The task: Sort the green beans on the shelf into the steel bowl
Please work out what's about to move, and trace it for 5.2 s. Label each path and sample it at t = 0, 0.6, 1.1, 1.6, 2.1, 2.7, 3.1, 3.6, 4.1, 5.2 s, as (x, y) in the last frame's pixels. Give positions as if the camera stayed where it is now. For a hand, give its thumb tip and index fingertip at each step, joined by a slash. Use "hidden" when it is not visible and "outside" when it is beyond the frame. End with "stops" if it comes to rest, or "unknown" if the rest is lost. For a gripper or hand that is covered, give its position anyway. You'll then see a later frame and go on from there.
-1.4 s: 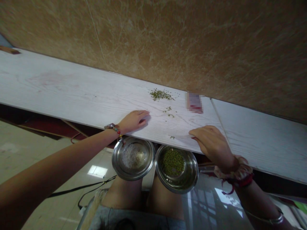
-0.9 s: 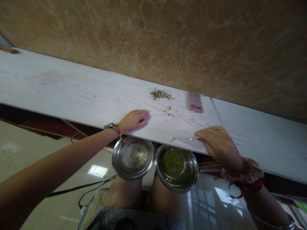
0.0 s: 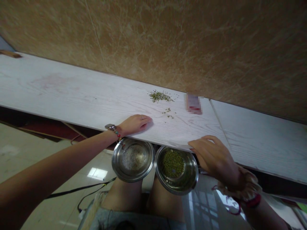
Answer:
translucent plastic scraper card: (181, 144) (181, 124) (173, 126) (174, 129) (172, 133) (174, 138) (179, 143) (185, 130) (178, 115) (186, 121)
left hand: (147, 124)/(151, 123) (146, 124)/(150, 119) (146, 123)/(149, 118) (146, 123)/(149, 118) (145, 123)/(149, 118) (145, 123)/(149, 118) (146, 124)/(150, 120) (147, 124)/(150, 119) (145, 122)/(149, 116) (146, 122)/(149, 116)
right hand: (195, 148)/(187, 147) (190, 124)/(185, 122) (183, 124)/(176, 123) (182, 128)/(175, 127) (182, 132)/(175, 131) (186, 136)/(178, 136) (191, 144)/(184, 145) (194, 129)/(190, 127) (186, 115)/(181, 114) (194, 122)/(189, 120)

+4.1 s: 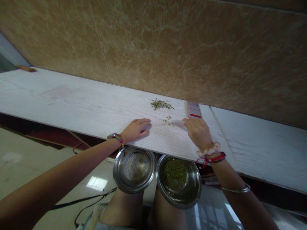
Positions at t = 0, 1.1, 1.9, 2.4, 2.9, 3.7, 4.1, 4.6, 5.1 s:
translucent plastic scraper card: (179, 124) (187, 130) (183, 133) (185, 133) (181, 129) (185, 131) (188, 135) (180, 132) (183, 131)
right hand: (186, 123)/(181, 122) (195, 131)/(190, 128) (193, 133)/(185, 130) (194, 136)/(188, 134) (189, 132)/(184, 129) (193, 129)/(187, 127) (196, 135)/(193, 134) (184, 129)/(181, 128) (188, 124)/(186, 121)

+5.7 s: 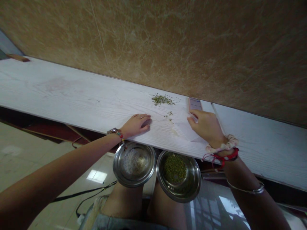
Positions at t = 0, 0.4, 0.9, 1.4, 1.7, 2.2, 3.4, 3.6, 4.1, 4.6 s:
translucent plastic scraper card: (184, 128) (184, 127) (184, 127) (182, 127) (183, 126) (183, 125) (176, 121) (174, 121) (174, 118) (180, 121)
right hand: (189, 117)/(186, 114) (188, 117)/(185, 113) (189, 117)/(186, 113) (188, 117)/(186, 113) (188, 116)/(186, 112) (190, 114)/(187, 111) (181, 118)/(178, 117) (179, 120)/(175, 118) (180, 115)/(176, 114) (184, 111)/(181, 109)

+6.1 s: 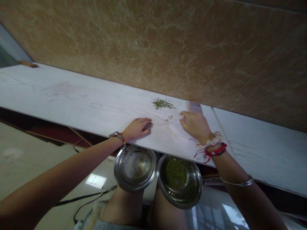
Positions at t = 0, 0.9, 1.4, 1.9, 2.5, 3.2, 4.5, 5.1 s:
translucent plastic scraper card: (178, 123) (174, 121) (172, 120) (168, 120) (166, 119) (171, 117) (170, 114) (172, 114)
right hand: (182, 119)/(179, 117) (179, 118)/(176, 118) (176, 118)/(172, 118) (173, 119)/(169, 119) (171, 119)/(168, 120) (175, 117)/(173, 116) (174, 113)/(172, 113) (176, 110)/(175, 109)

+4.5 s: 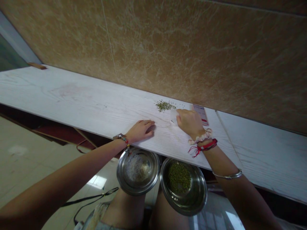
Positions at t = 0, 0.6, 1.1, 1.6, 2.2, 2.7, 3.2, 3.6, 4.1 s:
right hand: (179, 116)/(176, 116) (181, 113)/(179, 112) (180, 113)/(178, 111) (183, 112)/(181, 110) (176, 113)/(173, 111) (175, 114)/(173, 112) (179, 113)/(177, 112) (176, 113)/(174, 111) (175, 115)/(172, 113)

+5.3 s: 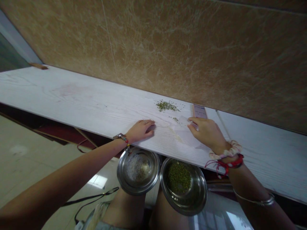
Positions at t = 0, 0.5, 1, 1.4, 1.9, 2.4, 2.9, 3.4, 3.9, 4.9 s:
translucent plastic scraper card: (184, 130) (190, 130) (166, 121) (166, 129) (163, 123) (165, 138) (166, 135) (190, 130) (192, 133) (177, 137)
left hand: (153, 132)/(155, 125) (152, 132)/(155, 125) (148, 127)/(146, 124) (143, 126)/(142, 124) (137, 127)/(140, 124) (136, 127)/(138, 121) stops
right hand: (190, 124)/(187, 121) (194, 122)/(190, 119) (171, 120)/(167, 119) (171, 126)/(166, 126) (167, 120)/(164, 120) (175, 134)/(169, 135) (174, 134)/(168, 134) (194, 126)/(191, 123) (197, 122)/(198, 126) (183, 127)/(183, 129)

